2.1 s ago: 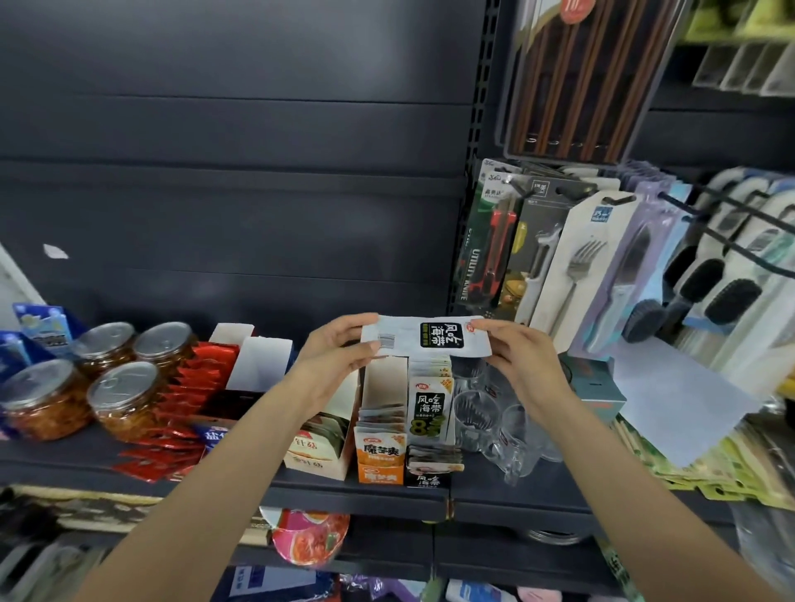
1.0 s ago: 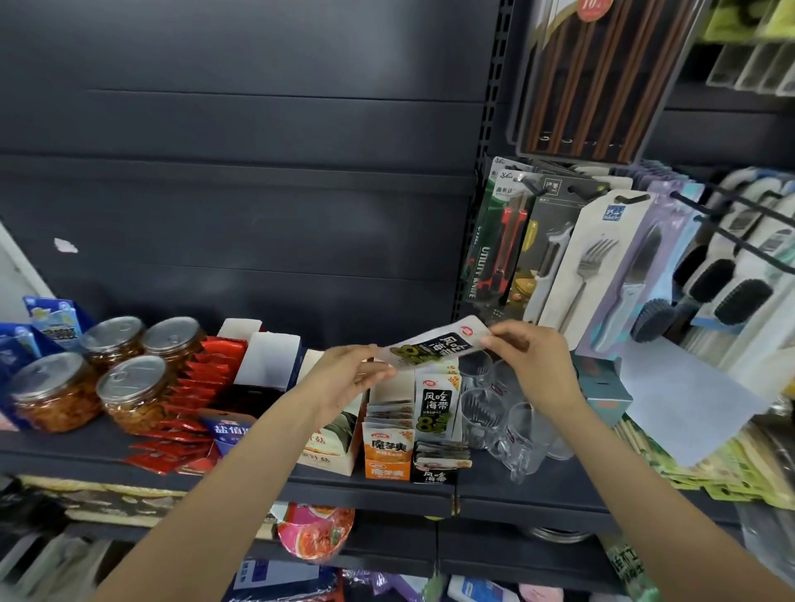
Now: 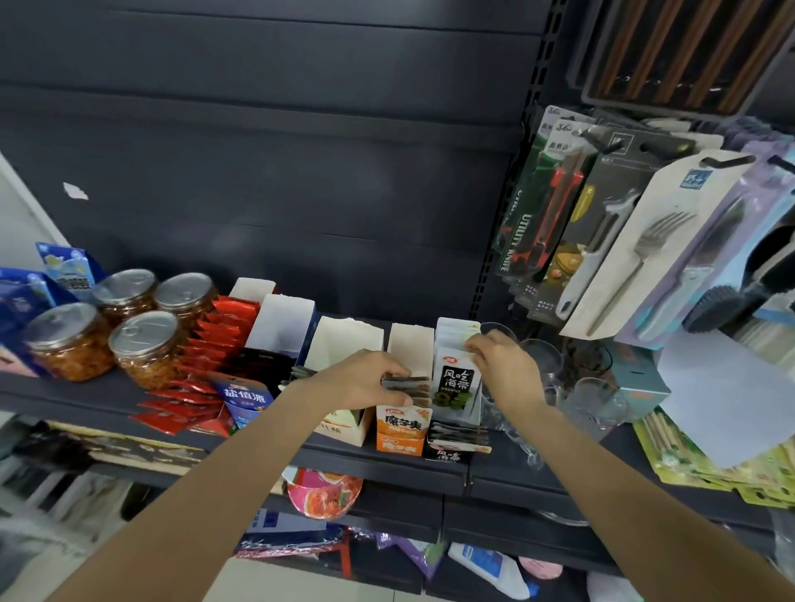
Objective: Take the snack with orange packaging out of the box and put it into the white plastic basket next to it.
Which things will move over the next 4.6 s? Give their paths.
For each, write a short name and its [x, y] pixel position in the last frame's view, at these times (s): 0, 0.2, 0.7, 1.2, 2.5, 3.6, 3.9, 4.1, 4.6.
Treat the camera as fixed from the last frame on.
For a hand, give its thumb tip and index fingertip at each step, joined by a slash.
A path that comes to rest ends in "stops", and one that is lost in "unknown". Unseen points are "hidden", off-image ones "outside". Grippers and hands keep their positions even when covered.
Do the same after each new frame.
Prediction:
white kelp snack packet: hidden hidden hidden [454, 413] [466, 323] [504, 342] [481, 378] [461, 392] [452, 383]
left hand: [412, 396]/[411, 373] [412, 394]/[412, 369] [412, 394]/[415, 377] [411, 396]/[413, 376] [420, 339]/[417, 283] [417, 378]/[408, 347] [411, 411]/[415, 366] [415, 404]/[415, 368] [412, 400]/[415, 378]
right hand: [481, 357]/[469, 346] [487, 379]/[474, 364] [475, 378]/[468, 356] [473, 400]/[455, 397] [522, 332]/[520, 303] [542, 313]/[532, 312] [501, 338]/[492, 335] [472, 357]/[457, 354] [480, 378]/[463, 361]

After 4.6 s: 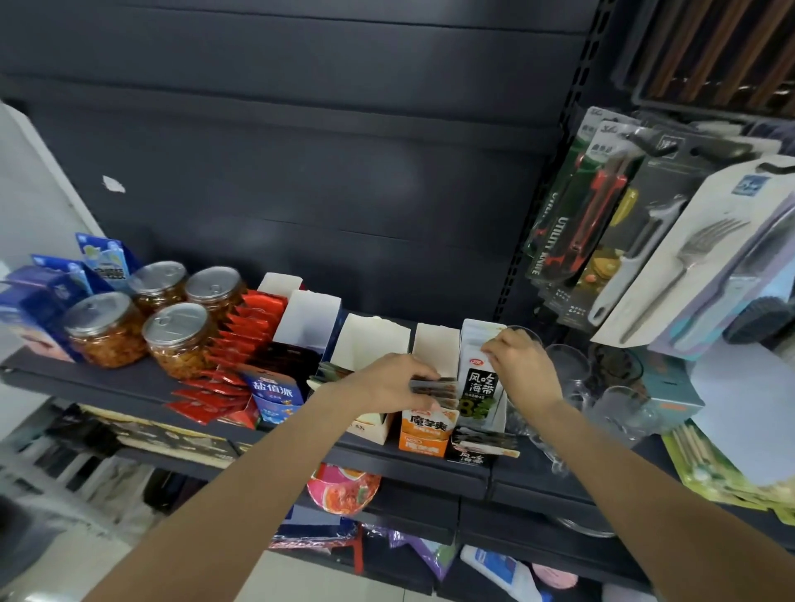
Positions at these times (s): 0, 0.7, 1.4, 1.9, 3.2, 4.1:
white kelp snack packet: hidden [483, 423] [531, 352] [536, 347] [531, 362] [482, 388]
left hand: [439, 401]/[441, 379] [438, 397]/[445, 376] [463, 344]/[468, 329] [467, 335]/[475, 332] [458, 357]/[446, 334] [438, 407]/[443, 378]
right hand: [506, 382]/[488, 363] [490, 409]/[478, 412] [567, 327]/[554, 321] [588, 352]/[581, 340] [569, 351]/[562, 346] [494, 354]/[486, 352]

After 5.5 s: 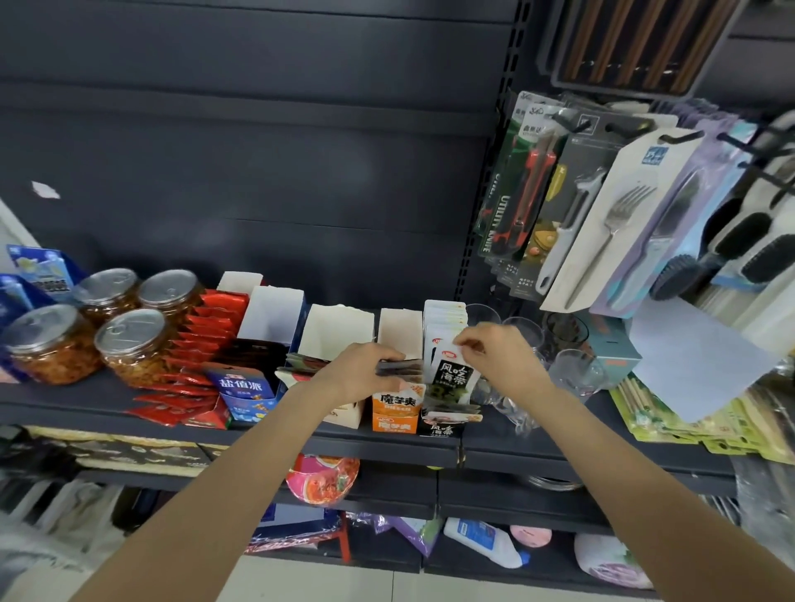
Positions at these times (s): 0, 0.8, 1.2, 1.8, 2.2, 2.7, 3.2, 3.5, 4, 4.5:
white kelp snack packet: [452, 374] [462, 285] [441, 302] [452, 297] [451, 298] [480, 322] [453, 364] [446, 362] stops
left hand: [405, 381]/[406, 355] [382, 277]/[408, 299] [400, 306]/[405, 305] [406, 313]/[401, 263] [399, 312]/[395, 287] [428, 372]/[415, 329] [422, 377]/[410, 354] [422, 373]/[409, 348] [425, 376]/[411, 355] [419, 376]/[404, 347]
right hand: [467, 345]/[452, 344] [500, 270]/[496, 266] [483, 293]/[475, 287] [496, 308]/[502, 270] [508, 300]/[497, 280] [515, 313]/[516, 314] [467, 336]/[465, 341] [462, 330]/[457, 324] [460, 347]/[457, 324] [458, 385]/[445, 377]

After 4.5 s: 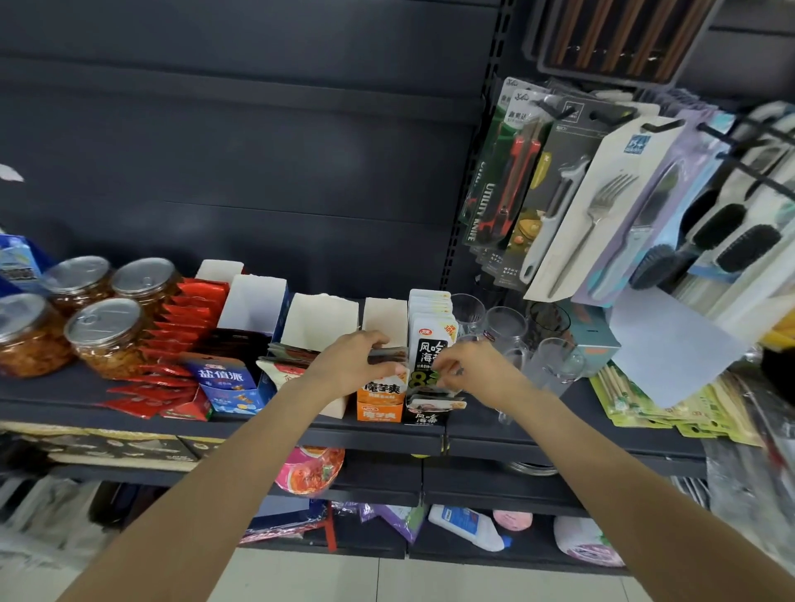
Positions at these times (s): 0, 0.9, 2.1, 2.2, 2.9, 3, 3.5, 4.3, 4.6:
white kelp snack packet: hidden [460, 282] [445, 282] [448, 285] [472, 332] [468, 334] [422, 332] [404, 353] [397, 377]
left hand: [404, 365]/[389, 337] [395, 288]/[403, 299] [390, 318]/[385, 273] [388, 318]/[387, 280] [399, 365]/[394, 333] [398, 365]/[394, 340] [390, 371]/[390, 344] [391, 369]/[394, 345] [392, 364]/[394, 347]
right hand: [442, 373]/[430, 366] [502, 265]/[492, 263] [500, 307]/[477, 285] [492, 305]/[479, 291] [477, 313]/[469, 309] [468, 312]/[461, 308] [434, 317]/[424, 315] [436, 344]/[432, 327] [436, 394]/[432, 383]

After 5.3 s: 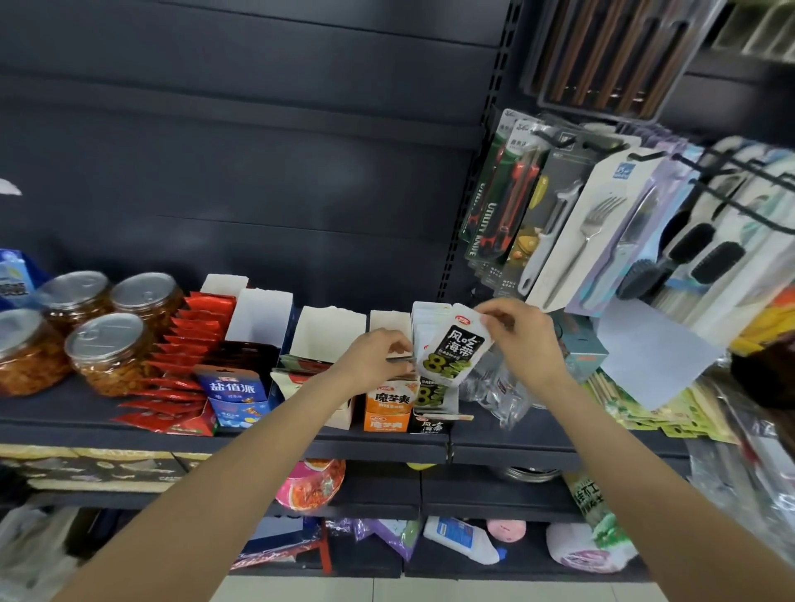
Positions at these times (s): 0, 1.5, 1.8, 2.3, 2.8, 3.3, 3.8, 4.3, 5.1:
white kelp snack packet: [457, 345] [449, 327] [465, 319] [459, 359] [436, 368] [440, 374] [438, 374] [442, 358] [442, 358]
left hand: [411, 363]/[413, 346] [396, 341]/[403, 312] [409, 319]/[410, 315] [406, 377]/[399, 345] [403, 375]/[403, 353] [404, 376]/[398, 354] [405, 373]/[401, 355] [406, 375]/[401, 355] [434, 390]/[437, 380]
right hand: [488, 316]/[472, 313] [507, 328]/[496, 314] [509, 321]/[506, 319] [481, 341]/[478, 342] [447, 339]/[444, 337] [450, 349]/[450, 330] [446, 357]/[442, 334] [448, 387]/[441, 364] [448, 388]/[445, 385]

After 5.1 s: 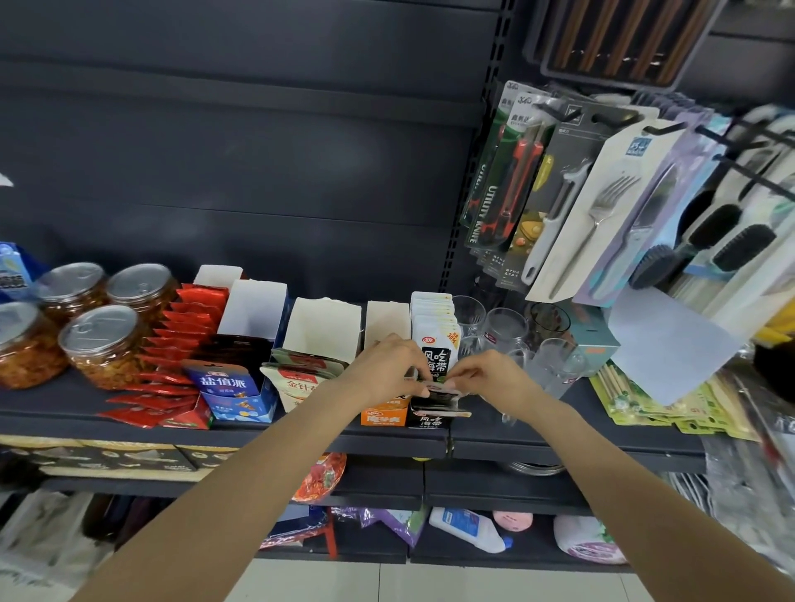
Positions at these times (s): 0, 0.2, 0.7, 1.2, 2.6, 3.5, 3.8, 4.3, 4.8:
white kelp snack packet: [437, 389] [437, 382] [435, 380] [428, 360] [436, 367] [441, 372] stops
white kelp snack packet: hidden hidden [438, 405] [460, 362] [482, 328] [444, 296] [439, 306] [443, 302] [479, 337]
left hand: [429, 386]/[433, 375] [427, 361]/[428, 360] [422, 351]/[424, 351] [422, 345]/[422, 346] [426, 342]/[426, 323] [385, 302]/[390, 284] [384, 316]/[390, 274] [378, 309]/[389, 286] [411, 360]/[407, 338]
right hand: [444, 383]/[442, 381] [457, 375]/[461, 368] [454, 398]/[445, 397] [481, 335]/[481, 342] [499, 287]/[498, 296] [510, 290]/[493, 279] [489, 313]/[487, 283] [509, 302]/[493, 284] [513, 302]/[508, 307]

